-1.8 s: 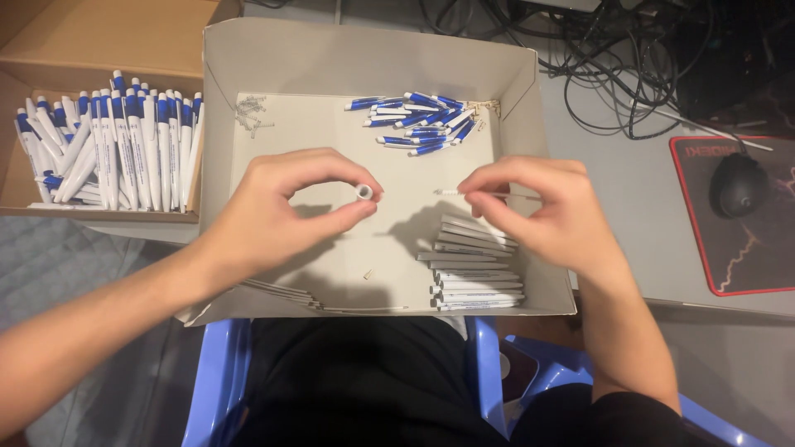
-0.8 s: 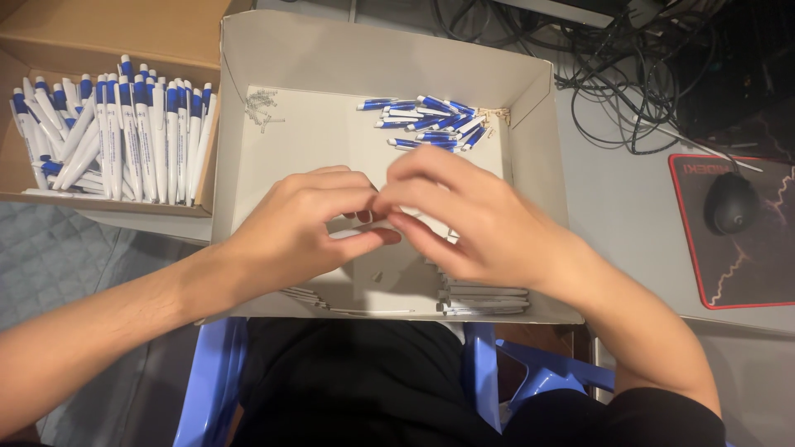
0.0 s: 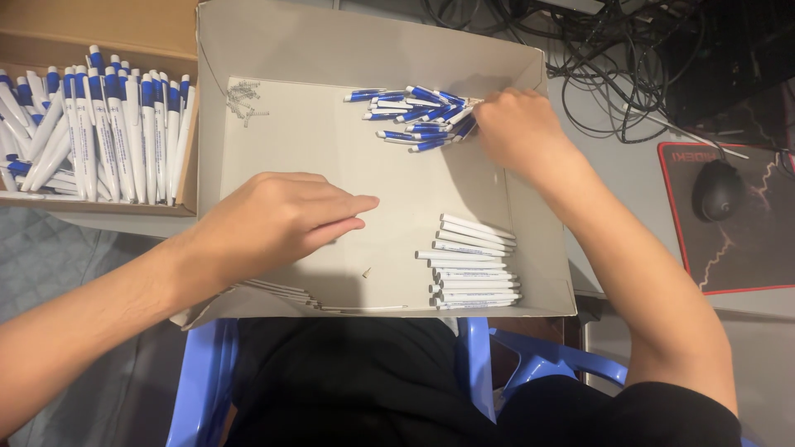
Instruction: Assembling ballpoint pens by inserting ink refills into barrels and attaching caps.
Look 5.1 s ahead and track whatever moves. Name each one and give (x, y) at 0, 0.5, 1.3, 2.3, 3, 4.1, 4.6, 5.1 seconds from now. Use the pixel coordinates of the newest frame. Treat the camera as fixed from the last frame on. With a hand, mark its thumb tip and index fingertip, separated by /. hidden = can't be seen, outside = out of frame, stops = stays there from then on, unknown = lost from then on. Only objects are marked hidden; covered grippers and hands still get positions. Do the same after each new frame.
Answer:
blue pen cap with white clip: (427, 145) (427, 145) (427, 145) (427, 145) (427, 145) (426, 161) (410, 141) (378, 185)
left hand: (357, 227)/(370, 208) (354, 231)/(359, 221) (355, 230)/(357, 223) (357, 226)/(340, 235) (350, 225)/(356, 222) (354, 223)/(344, 230) (352, 222)/(345, 231) (355, 223)/(354, 229)
right hand: (500, 126)/(495, 127) (507, 130)/(498, 134) (492, 138)/(483, 128) (372, 212)/(365, 208) (358, 209)/(348, 212) (434, 167)/(426, 158) (418, 152)/(405, 124) (395, 189)/(374, 174)

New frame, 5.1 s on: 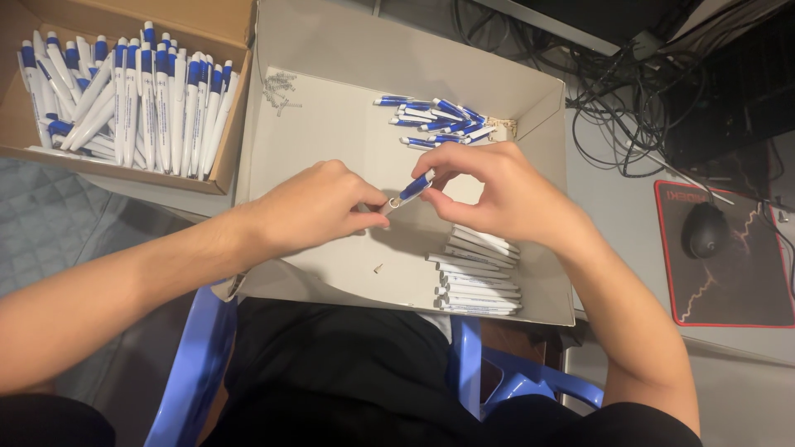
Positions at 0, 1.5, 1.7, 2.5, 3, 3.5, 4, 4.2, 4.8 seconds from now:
white pen barrel: (386, 209) (387, 209) (388, 209) (387, 209) (387, 210) (390, 196) (398, 208) (396, 206) (369, 195)
blue pen cap with white clip: (416, 186) (412, 193) (408, 196) (412, 191) (410, 197) (442, 197) (438, 210) (435, 208) (416, 200)
left hand: (380, 220)/(377, 226) (380, 219)/(384, 221) (381, 220)/(384, 221) (381, 220)/(378, 228) (381, 218)/(383, 221) (400, 202)/(396, 198) (405, 218)/(409, 204) (407, 218)/(419, 196) (374, 202)/(395, 193)
right hand: (430, 192)/(413, 175) (431, 198)/(405, 180) (428, 199)/(400, 183) (431, 199)/(406, 182) (427, 205)/(406, 190) (451, 208)/(447, 192) (442, 220)/(441, 216) (446, 213)/(447, 221) (478, 219)/(472, 178)

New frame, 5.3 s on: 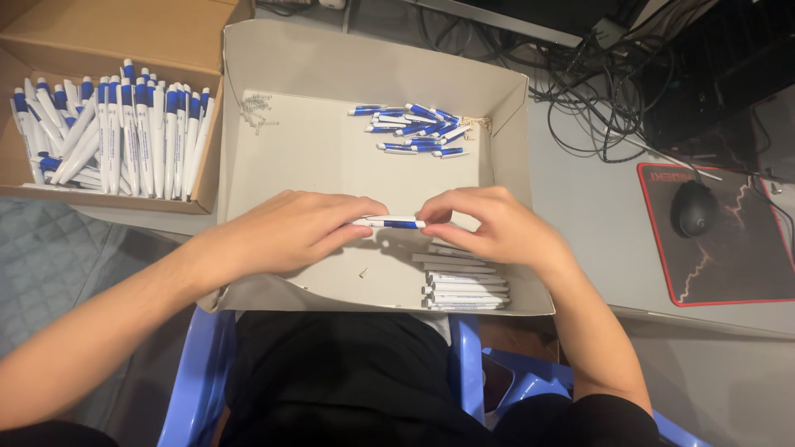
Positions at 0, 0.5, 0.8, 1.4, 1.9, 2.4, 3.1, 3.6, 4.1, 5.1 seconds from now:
white pen barrel: (358, 221) (358, 212) (358, 204) (357, 211) stops
blue pen cap with white clip: (401, 222) (414, 208) (417, 207) (416, 208) (419, 207) stops
left hand: (370, 229)/(385, 224) (342, 217)/(386, 192) (351, 215)/(365, 201) (336, 221)/(349, 213) (340, 215)/(355, 210) (341, 217)/(356, 215) stops
right hand: (427, 229)/(418, 221) (438, 212)/(431, 206) (438, 211)/(430, 210) (438, 205)/(427, 211) (439, 216)/(428, 203) (443, 211)/(432, 205) (445, 216)/(439, 201) (445, 216)/(438, 209) (443, 212)/(437, 215) (443, 214)/(439, 215)

